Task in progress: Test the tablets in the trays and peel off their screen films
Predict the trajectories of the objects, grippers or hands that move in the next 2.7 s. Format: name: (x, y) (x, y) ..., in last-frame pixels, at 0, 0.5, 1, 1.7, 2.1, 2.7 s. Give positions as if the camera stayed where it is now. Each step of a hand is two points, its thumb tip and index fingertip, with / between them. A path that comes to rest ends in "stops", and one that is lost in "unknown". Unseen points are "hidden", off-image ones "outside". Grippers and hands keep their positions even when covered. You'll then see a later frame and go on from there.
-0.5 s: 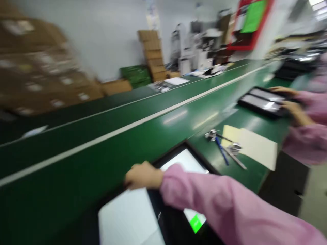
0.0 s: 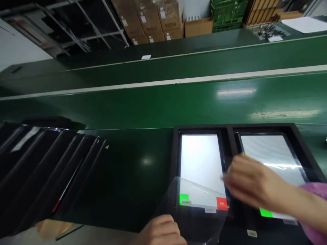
clear screen film with two labels: (198, 163) (190, 173) (198, 159) (198, 135) (193, 126) (193, 126)
right hand: (226, 177)/(227, 185) outside (206, 155)/(203, 160) (221, 132)/(221, 126) (209, 197)/(207, 173) (277, 243)/(255, 217)

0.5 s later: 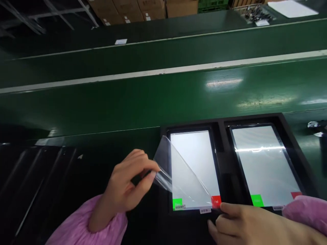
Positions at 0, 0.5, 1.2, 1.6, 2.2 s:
clear screen film with two labels: (181, 178) (191, 158) (189, 133) (183, 123) (183, 123)
left hand: (150, 165)/(158, 173) (164, 141)/(170, 135) (173, 146)/(168, 141) (170, 141)/(167, 141) (169, 142)/(166, 141)
right hand: (218, 243)/(220, 240) (199, 153)/(196, 158) (214, 128)/(213, 122) (204, 193)/(200, 169) (269, 231)/(250, 212)

